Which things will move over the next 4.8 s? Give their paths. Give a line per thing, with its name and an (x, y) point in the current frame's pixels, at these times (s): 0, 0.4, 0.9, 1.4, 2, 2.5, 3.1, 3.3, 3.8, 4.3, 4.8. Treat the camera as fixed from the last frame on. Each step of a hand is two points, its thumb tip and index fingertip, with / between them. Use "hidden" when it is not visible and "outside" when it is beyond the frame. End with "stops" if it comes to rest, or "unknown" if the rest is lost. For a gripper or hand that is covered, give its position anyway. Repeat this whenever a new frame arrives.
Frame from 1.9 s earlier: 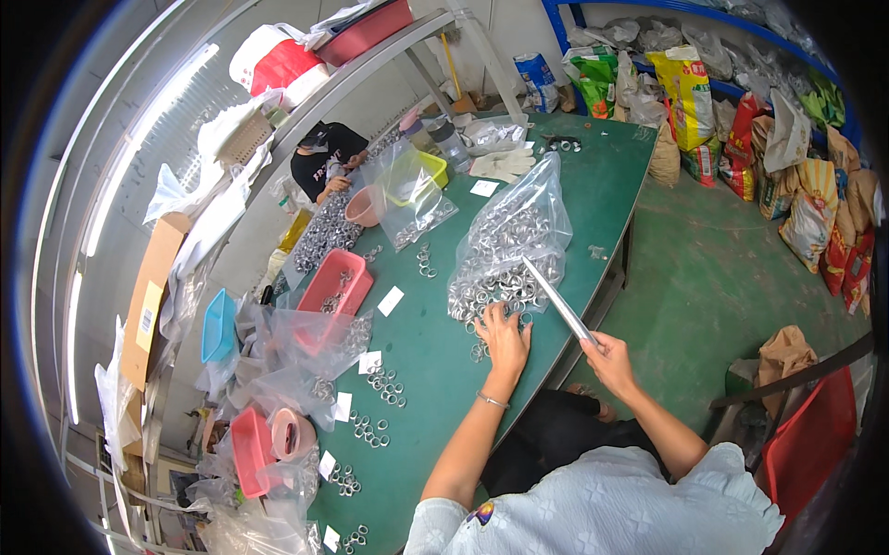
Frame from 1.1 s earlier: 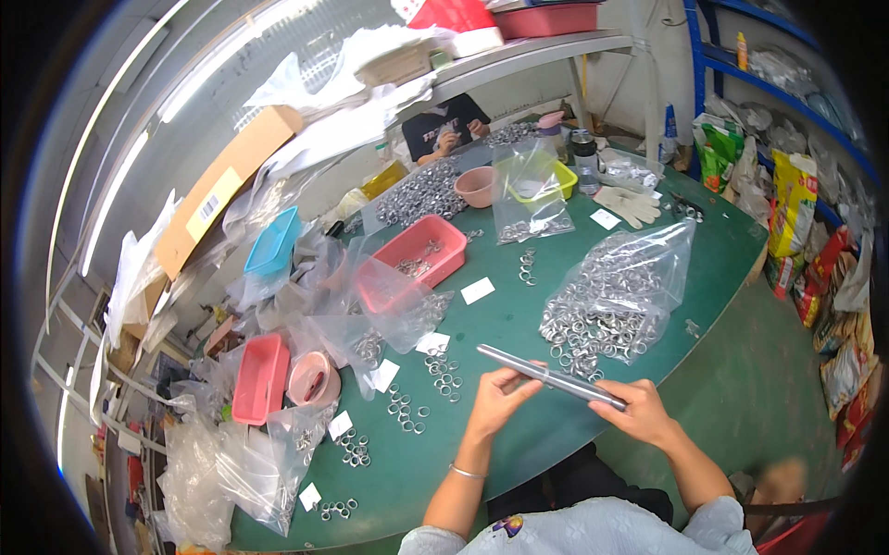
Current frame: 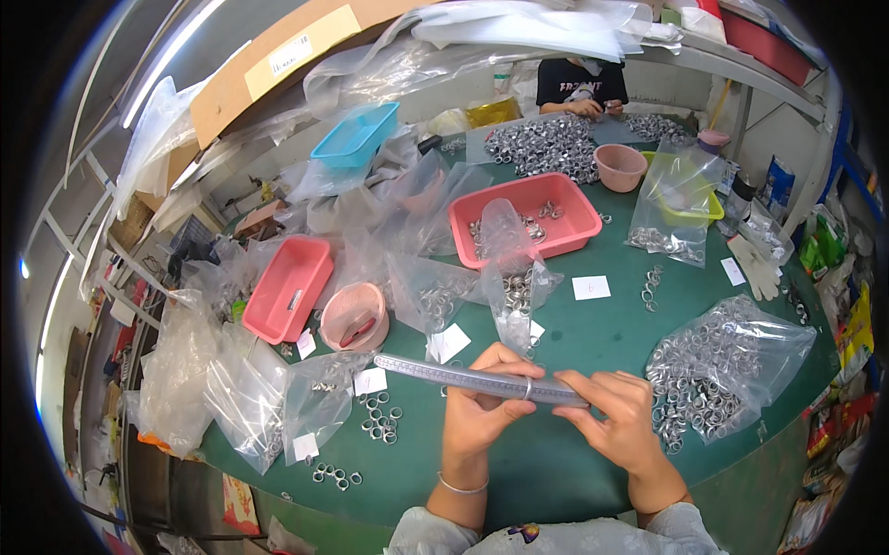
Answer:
tapered metal ring sizing stick: (486, 383) (504, 385) (509, 386) (514, 378) (590, 379) (699, 296) (716, 296) (732, 351) (719, 460) (696, 415) (610, 330)
silver ring: (528, 388) (540, 392) (545, 396) (550, 390) (479, 347) hidden hidden hidden hidden hidden hidden
silver ring: hidden hidden hidden hidden hidden hidden hidden hidden (643, 421) (627, 412) (602, 397)
left hand: (539, 409)/(537, 368) (545, 418)/(550, 377) (551, 420)/(555, 380) (558, 414)/(560, 376) (472, 363)/(467, 341) (556, 233)/(559, 229) (544, 448)/(543, 434) (603, 458)/(603, 438) (642, 431)/(645, 421) (644, 413)/(647, 407) (583, 396)/(596, 387)
right hand: (555, 410)/(563, 377) (571, 423)/(582, 389) (576, 427)/(587, 393) (577, 425)/(590, 392) (638, 414)/(650, 387) (723, 360)/(729, 346) (736, 359)/(741, 345) (747, 403)/(753, 391) (722, 496)/(724, 490) (704, 452)/(704, 444) (614, 394)/(603, 406)

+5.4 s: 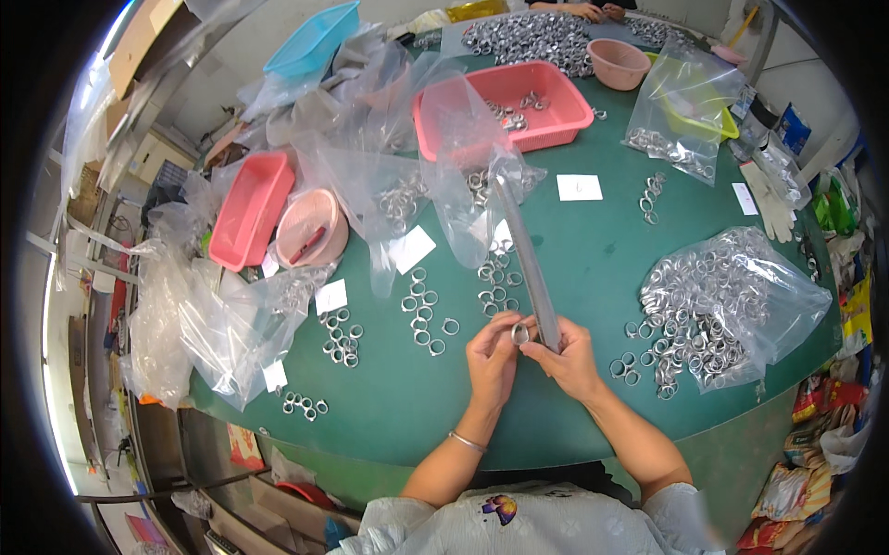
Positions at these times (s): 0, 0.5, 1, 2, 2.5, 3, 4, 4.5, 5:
tapered metal ring sizing stick: (531, 266) (515, 290) (500, 320) (480, 335) (483, 333) (487, 327) (634, 266) hidden hidden
silver ring: (520, 334) (432, 274) (490, 314) (519, 345) (520, 341) (409, 303) hidden hidden hidden
left hand: (510, 340)/(518, 319) (419, 288)/(427, 263) (488, 320)/(490, 293) (520, 362)/(523, 331) (520, 353)/(523, 327) (417, 311)/(422, 294) (627, 235)/(623, 206) (613, 240)/(610, 223) (615, 257)/(615, 245)
right hand: (523, 344)/(522, 326) (567, 335)/(560, 317) (552, 346)/(556, 317) (542, 361)/(551, 334) (543, 357)/(552, 330) (534, 351)/(544, 328) (604, 291)/(627, 280) (593, 304)/(620, 287) (597, 324)/(627, 305)

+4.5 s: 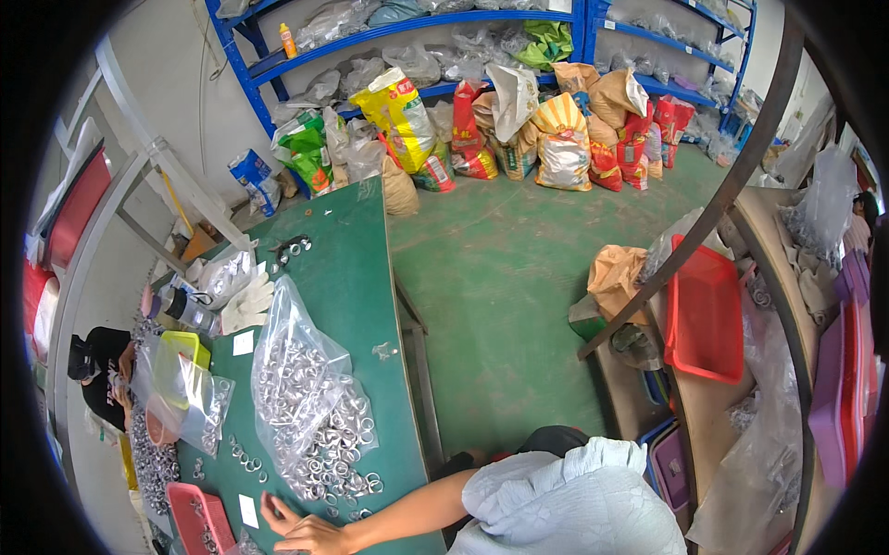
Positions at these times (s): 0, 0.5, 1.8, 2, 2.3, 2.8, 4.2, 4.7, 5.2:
small handful of silver rings: (199, 469) (199, 469) (199, 469) (199, 469) (199, 469) (199, 469) (195, 455) (334, 287) (559, 142)
left hand: (283, 488)/(271, 488) (293, 492)/(285, 491) outside outside outside outside outside outside (252, 218)/(215, 227)
right hand: outside/(280, 549) outside/(286, 552) (373, 528)/(350, 514) (373, 531)/(349, 517) (366, 538)/(348, 516) (214, 467)/(199, 461) (179, 444)/(187, 451) (315, 278)/(311, 298) (556, 128)/(540, 137)

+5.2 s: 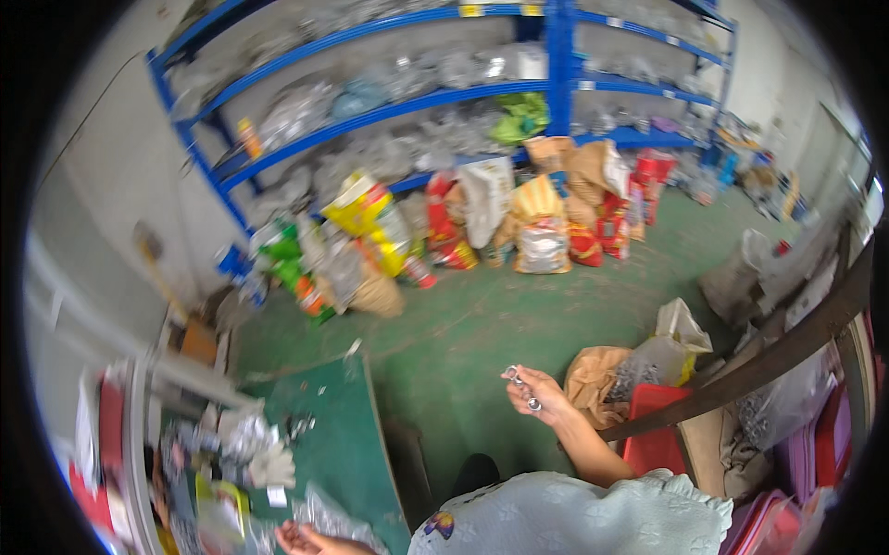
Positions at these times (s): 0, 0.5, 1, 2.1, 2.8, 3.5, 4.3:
small handful of silver rings: (522, 387) (527, 68) hidden (696, 126) (726, 122) (731, 113) (731, 112)
left hand: (304, 527)/(278, 526) (370, 218)/(356, 215) (552, 135)/(544, 127) (691, 138)/(696, 138) (717, 127)/(721, 127) (721, 115)/(728, 122) (726, 122)/(732, 119)
right hand: (522, 367)/(506, 377) (517, 108)/(495, 125) (614, 67)/(608, 77) (694, 133)/(693, 134) (730, 127)/(729, 126) (736, 123)/(732, 123) (732, 119)/(729, 119)

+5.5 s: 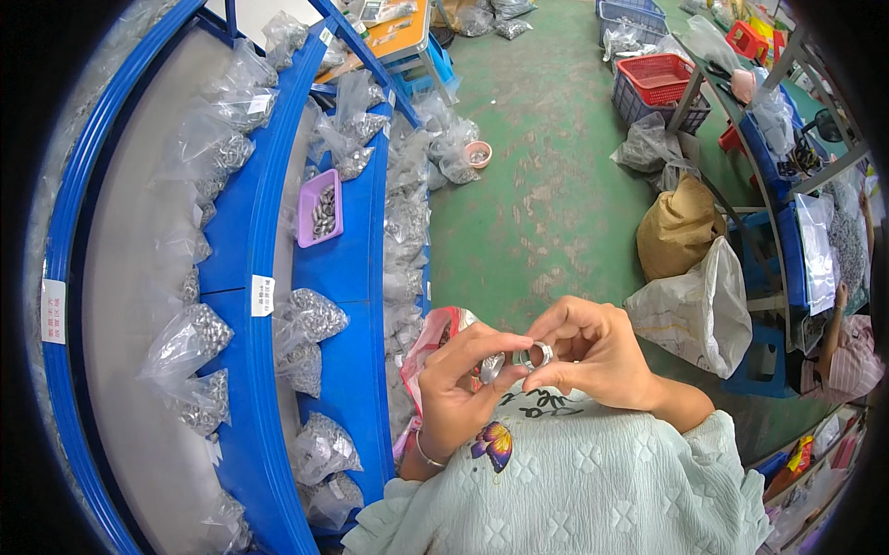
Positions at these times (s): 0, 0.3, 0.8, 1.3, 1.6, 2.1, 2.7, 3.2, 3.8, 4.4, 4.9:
small handful of silver rings: (518, 359) (515, 361) (525, 334) (493, 329) (491, 291) (507, 192) (515, 143) (529, 136) (527, 124) (508, 137) (433, 243)
left hand: (530, 368)/(524, 337) (523, 370)/(519, 330) (507, 358)/(522, 308) (509, 339)/(501, 289) (478, 297)/(475, 258) (455, 192)/(472, 174) (517, 145)/(509, 144) (542, 153)/(524, 121) (478, 119)/(457, 100) (471, 154)/(458, 132) (432, 250)/(434, 243)
right hand: (529, 384)/(528, 344) (525, 382)/(522, 341) (515, 352)/(499, 332) (534, 311)/(504, 313) (540, 272)/(506, 279) (534, 188)/(509, 184) (518, 129)/(502, 154) (535, 117)/(512, 143) (537, 132)/(522, 129) (501, 140)/(488, 130) (440, 237)/(423, 234)

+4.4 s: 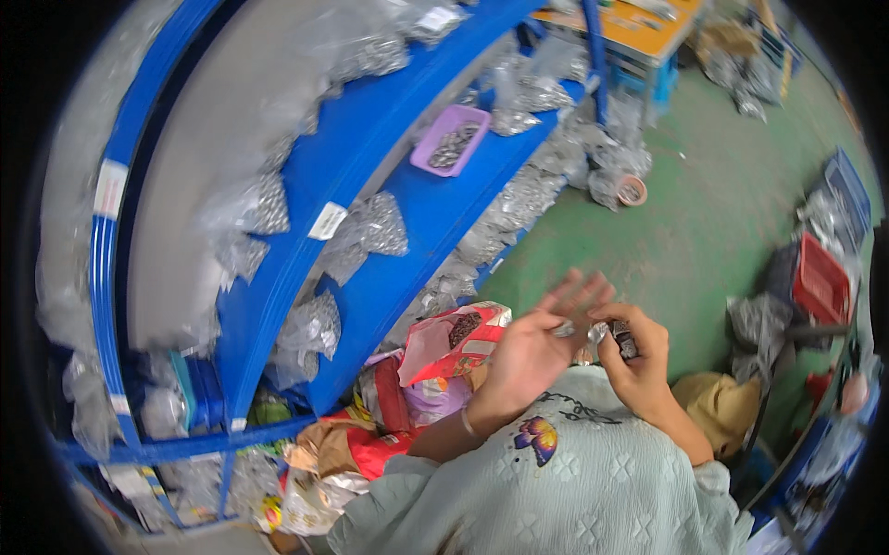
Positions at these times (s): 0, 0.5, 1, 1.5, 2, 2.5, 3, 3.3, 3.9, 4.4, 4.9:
small handful of silver rings: (603, 337) (497, 295) hidden hidden hidden hidden hidden hidden hidden hidden hidden
left hand: (560, 316)/(579, 270) (498, 289)/(505, 285) (306, 245)/(306, 242) (338, 244)/(342, 241) (327, 245)/(336, 237) (386, 288)/(377, 281) (496, 461)/(496, 455) (556, 505)/(553, 502) (531, 552)/(530, 551) outside outside
right hand: (593, 337)/(591, 318) (500, 308)/(489, 294) (581, 363)/(581, 362) (590, 350)/(589, 350) (599, 375)/(597, 376) (629, 282)/(627, 280) (464, 475)/(316, 471) outside outside outside outside

